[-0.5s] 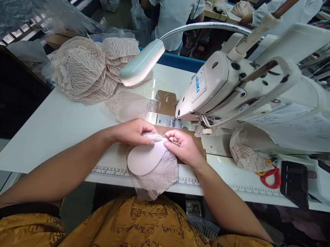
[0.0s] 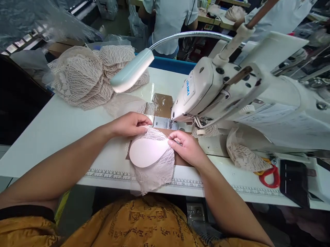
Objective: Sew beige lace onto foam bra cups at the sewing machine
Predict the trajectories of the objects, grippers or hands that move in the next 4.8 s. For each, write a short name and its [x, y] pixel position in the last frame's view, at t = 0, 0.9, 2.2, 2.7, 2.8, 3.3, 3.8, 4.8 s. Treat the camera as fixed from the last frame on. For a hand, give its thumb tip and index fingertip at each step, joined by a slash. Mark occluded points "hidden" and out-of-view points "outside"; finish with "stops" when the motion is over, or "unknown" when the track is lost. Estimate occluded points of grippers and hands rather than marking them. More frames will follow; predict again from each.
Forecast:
foam bra cup with beige lace: [152, 159] [153, 157] [152, 135] [152, 132] [152, 132] [152, 130] [153, 127] [155, 168]
left hand: [146, 132]/[151, 128] [167, 141]/[168, 133] [165, 136]/[171, 130] [163, 133]/[171, 130] [163, 132]/[171, 129] [164, 132]/[171, 129] [163, 128]/[169, 123] [163, 145]/[154, 142]
right hand: [169, 140]/[170, 142] [173, 144]/[167, 134] [175, 141]/[169, 131] [176, 142]/[169, 131] [177, 141]/[170, 130] [176, 141]/[169, 133] [177, 142]/[169, 132] [167, 148]/[164, 145]

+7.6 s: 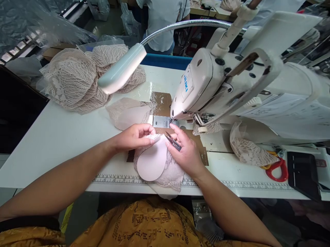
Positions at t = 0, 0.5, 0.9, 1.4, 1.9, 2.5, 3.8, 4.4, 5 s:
small metal thread snips: [173, 141] [164, 141] [165, 140] [164, 145] [166, 143] [165, 141] [166, 139] [166, 138] [169, 144]
left hand: [158, 142]/[155, 140] [158, 140]/[155, 143] [158, 140]/[156, 143] [160, 141]/[154, 146] [158, 140]/[156, 144] [159, 131]/[156, 136] [157, 130]/[158, 130] [160, 133]/[160, 133] [158, 149]/[153, 147]
right hand: [167, 142]/[168, 123] [166, 145]/[163, 133] [166, 144]/[163, 133] [164, 147]/[160, 135] [166, 146]/[161, 137] [166, 145]/[160, 136] [166, 142]/[160, 133] [164, 139]/[158, 133] [160, 145]/[161, 140]

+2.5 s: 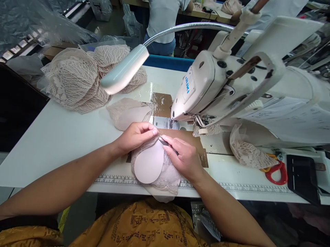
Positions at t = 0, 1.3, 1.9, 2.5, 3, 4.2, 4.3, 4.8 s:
foam bra cup with beige lace: [155, 165] [155, 166] [155, 165] [156, 170] [156, 172] [152, 171] [152, 172] [153, 169]
small metal thread snips: [166, 142] [167, 140] [166, 139] [169, 145] [169, 148] [178, 145] [176, 147] [174, 142]
left hand: [159, 132]/[157, 137] [158, 131]/[158, 131] [160, 134]/[160, 134] [158, 150]/[153, 148] [156, 142]/[143, 136] [156, 136]/[151, 144] [156, 138]/[151, 145] [154, 130]/[157, 133]
right hand: [166, 146]/[160, 137] [166, 143]/[160, 134] [164, 140]/[159, 134] [160, 146]/[161, 141] [163, 149]/[164, 152] [171, 146]/[168, 137] [167, 150]/[164, 140] [166, 144]/[163, 137]

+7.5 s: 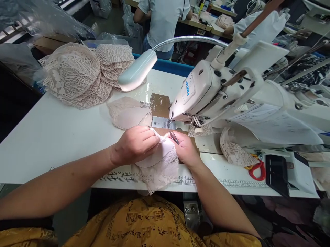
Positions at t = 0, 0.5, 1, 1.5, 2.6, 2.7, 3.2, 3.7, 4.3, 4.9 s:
foam bra cup with beige lace: [156, 161] [154, 155] [150, 143] [150, 138] [149, 132] [149, 131] [150, 128] [157, 162] [156, 167] [156, 169]
small metal thread snips: [174, 138] [173, 142] [170, 140] [169, 140] [170, 141] [170, 141] [172, 137] [171, 140] [177, 143] [171, 144]
left hand: [159, 142]/[155, 145] [159, 144]/[163, 137] [159, 132]/[165, 127] [161, 132]/[163, 128] [162, 131]/[167, 129] [161, 130]/[167, 128] [161, 130]/[165, 122] [153, 151]/[157, 136] [165, 142]/[164, 144] [167, 145]/[164, 150]
right hand: [167, 138]/[165, 142] [171, 143]/[172, 147] [172, 140]/[166, 131] [174, 140]/[168, 131] [174, 141]/[167, 134] [174, 141]/[167, 134] [174, 139]/[166, 132] [166, 142]/[161, 131] [173, 139]/[164, 130] [165, 145]/[162, 143]

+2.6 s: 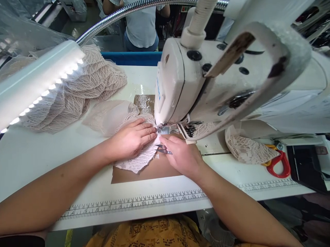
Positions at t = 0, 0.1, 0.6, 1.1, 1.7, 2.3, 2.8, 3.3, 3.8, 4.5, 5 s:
foam bra cup with beige lace: [137, 144] [137, 143] [136, 139] [146, 186] [144, 196] [144, 200] [144, 195] [180, 195] [171, 205] stops
foam bra cup with beige lace: [107, 117] [107, 117] [107, 117] [107, 117] [107, 117] [107, 117] [107, 121] [121, 155] [123, 172] [124, 188] [124, 188]
small metal thread snips: [163, 149] [163, 149] [166, 145] [162, 152] [166, 158] [159, 161] [167, 160] [176, 166] [148, 157] [154, 158] [150, 160]
left hand: [150, 141]/[157, 136] [149, 140]/[157, 135] [150, 139]/[154, 128] [134, 179]/[139, 153] [149, 162]/[151, 162] [153, 166]/[153, 169] [129, 143]/[128, 137] [125, 139]/[123, 141] [117, 165]/[126, 145] [139, 169]/[132, 170] [138, 166]/[140, 167]
right hand: [168, 148]/[159, 141] [169, 149]/[159, 141] [167, 147]/[158, 139] [155, 156]/[148, 142] [160, 156]/[150, 142] [152, 165]/[148, 161] [152, 166]/[149, 146] [169, 169]/[164, 172] [135, 164]/[145, 166] [141, 166]/[138, 155] [144, 166]/[139, 156]

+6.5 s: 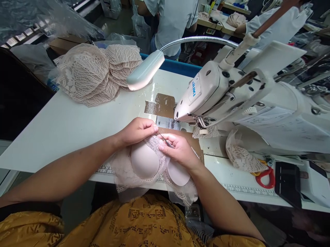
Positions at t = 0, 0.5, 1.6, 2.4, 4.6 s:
foam bra cup with beige lace: [141, 163] [135, 145] [142, 159] [141, 158] hidden
small metal thread snips: [167, 141] [163, 150] [172, 138] [187, 146] [241, 163]
left hand: [160, 128]/[152, 136] [144, 130]/[138, 131] [161, 140]/[161, 142] [155, 135]/[152, 141] [141, 163]/[150, 146]
right hand: [158, 146]/[156, 138] [156, 152]/[164, 159] [168, 138]/[162, 132] [175, 147]/[175, 138] [239, 161]/[235, 158]

